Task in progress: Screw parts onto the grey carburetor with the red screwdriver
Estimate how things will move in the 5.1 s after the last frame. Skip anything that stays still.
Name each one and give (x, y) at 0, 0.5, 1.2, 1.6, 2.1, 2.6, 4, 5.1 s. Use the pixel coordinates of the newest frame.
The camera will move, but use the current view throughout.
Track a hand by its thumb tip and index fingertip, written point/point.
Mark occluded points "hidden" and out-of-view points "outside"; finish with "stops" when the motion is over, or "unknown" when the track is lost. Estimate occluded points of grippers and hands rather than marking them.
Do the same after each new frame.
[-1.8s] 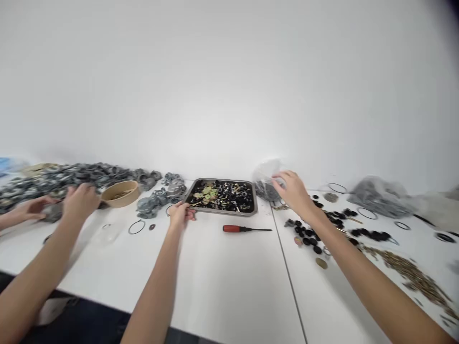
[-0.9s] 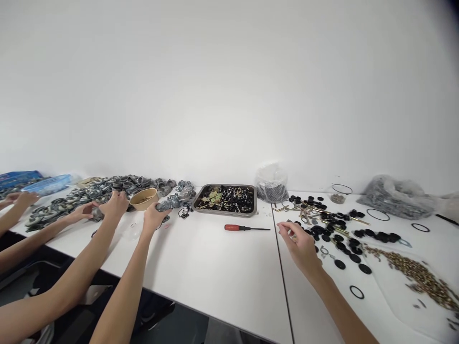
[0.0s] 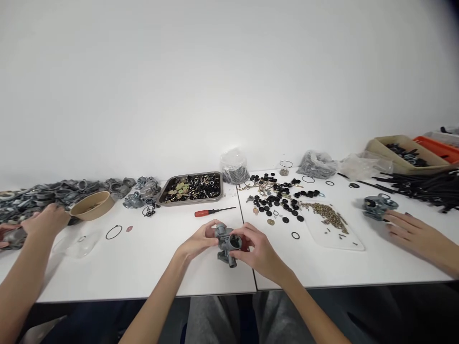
grey carburetor: (227, 245) (223, 236) stops
brass shaft with black lever: hidden hidden hidden hidden (217, 206) (210, 201) (221, 209) (206, 204)
left hand: (217, 244)/(224, 230) (213, 193)/(214, 195) (215, 206)/(219, 204) (214, 200)/(214, 192) (220, 201)/(218, 198) (210, 196)/(206, 194) (222, 201)/(218, 199) (206, 205)/(205, 204)
right hand: (231, 254)/(230, 240) (224, 244)/(222, 234) (244, 190)/(239, 191) (224, 184)/(223, 181) (229, 196)/(228, 194) (256, 203)/(255, 203) (224, 212)/(224, 205) (229, 242)/(217, 211)

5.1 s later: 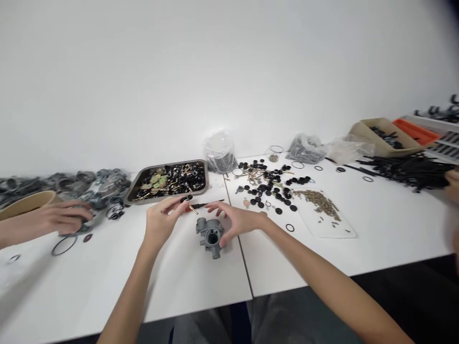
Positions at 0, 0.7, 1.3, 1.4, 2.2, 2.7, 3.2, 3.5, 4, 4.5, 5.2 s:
red screwdriver: (199, 205) (199, 205) (199, 205) (199, 205) (199, 205) (199, 205) (199, 205) (199, 205) (199, 206) (196, 207) (191, 200)
brass shaft with black lever: (189, 201) (188, 239) (199, 242) stops
left hand: (188, 203)/(187, 201) (188, 236)/(187, 239) (197, 244)/(205, 257) (194, 245)/(201, 250) (194, 245)/(194, 241) (194, 244)/(195, 241) (194, 246)/(199, 245) (187, 234)/(189, 230) (192, 199)/(195, 198) (190, 213)/(189, 215) (184, 187)/(188, 192)
right hand: (220, 247)/(203, 208) (218, 266)/(198, 218) (216, 264)/(198, 220) (215, 265)/(198, 219) (216, 265)/(198, 218) (215, 265)/(197, 219) (215, 266)/(197, 219) (217, 268)/(199, 215) (224, 197)/(222, 204) (269, 198)/(277, 206) (268, 199)/(270, 202)

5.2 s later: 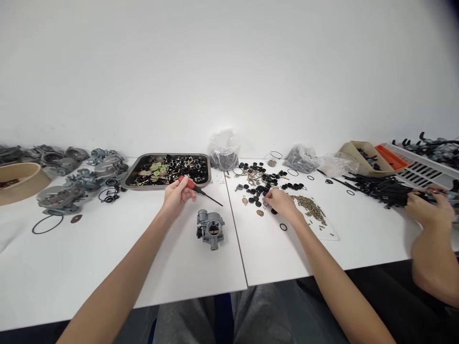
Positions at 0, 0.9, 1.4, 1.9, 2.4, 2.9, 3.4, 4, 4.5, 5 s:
red screwdriver: (199, 190) (195, 186) (200, 188) (204, 192) (194, 186) (178, 181) (181, 181) (173, 178) stops
copper-coloured valve disc: (245, 201) (245, 201) (245, 201) (245, 201) (245, 201) (244, 200) (246, 200) (226, 198) (213, 222) (214, 227)
left hand: (191, 177)/(192, 183) (185, 173)/(188, 181) (191, 174)/(193, 182) (201, 179)/(194, 187) (186, 170)/(182, 183) (165, 164)/(168, 178) (165, 163)/(168, 176) (157, 161)/(163, 174) stops
right hand: (265, 199)/(266, 202) (227, 204)/(223, 194) (226, 205)/(219, 192) (228, 210)/(216, 188) (245, 185)/(243, 186) (244, 199)/(246, 199) (244, 199)/(248, 198) (226, 195)/(227, 197) (212, 218)/(210, 216) (211, 226)/(207, 215)

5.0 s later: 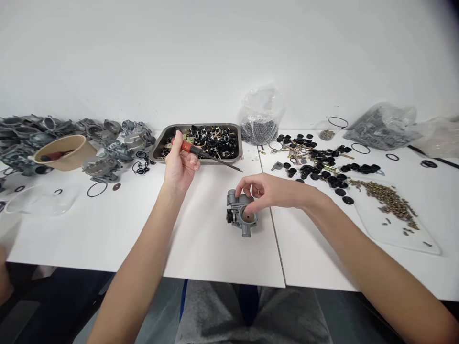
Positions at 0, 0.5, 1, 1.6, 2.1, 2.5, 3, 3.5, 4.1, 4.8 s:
red screwdriver: (199, 152) (201, 154) (197, 152) (191, 151) (89, 203) (62, 244) (87, 218) (94, 217) (220, 192) (202, 167)
tiny silver screw: hidden hidden hidden hidden hidden hidden hidden hidden (255, 166) (246, 176)
left hand: (179, 130)/(188, 147) (182, 129)/(196, 147) (176, 129)/(191, 141) (171, 129)/(184, 144) (65, 173)/(81, 184) (62, 220)/(61, 219) (86, 201)/(81, 200) (97, 192)/(95, 194) (256, 161)/(248, 170) (181, 128)/(185, 149)
right hand: (245, 213)/(238, 198) (244, 215)/(236, 193) (259, 238)/(228, 194) (250, 238)/(227, 201) (244, 213)/(230, 190) (238, 196)/(231, 190) (241, 200)/(233, 193) (246, 192)/(237, 188) (251, 174)/(256, 166) (246, 180)/(246, 178)

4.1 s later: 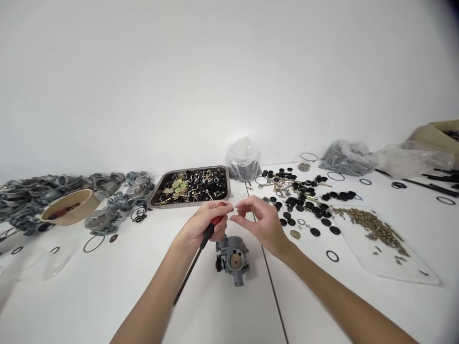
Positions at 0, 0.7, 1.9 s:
red screwdriver: (206, 238) (191, 214) (190, 210)
tiny silver screw: (235, 209) (229, 218) (230, 220)
left hand: (235, 206)/(229, 213) (173, 184)/(177, 199) (160, 185)/(170, 197)
right hand: (232, 217)/(236, 209) (229, 222)/(230, 220) (228, 223)/(229, 220)

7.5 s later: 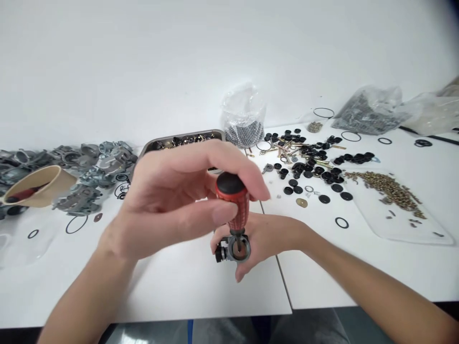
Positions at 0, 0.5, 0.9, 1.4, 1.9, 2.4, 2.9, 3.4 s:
grey carburetor: (236, 247) (228, 256) (235, 249) stops
red screwdriver: (235, 210) (231, 230) (235, 217) (245, 226) hidden (237, 218) (239, 222) hidden

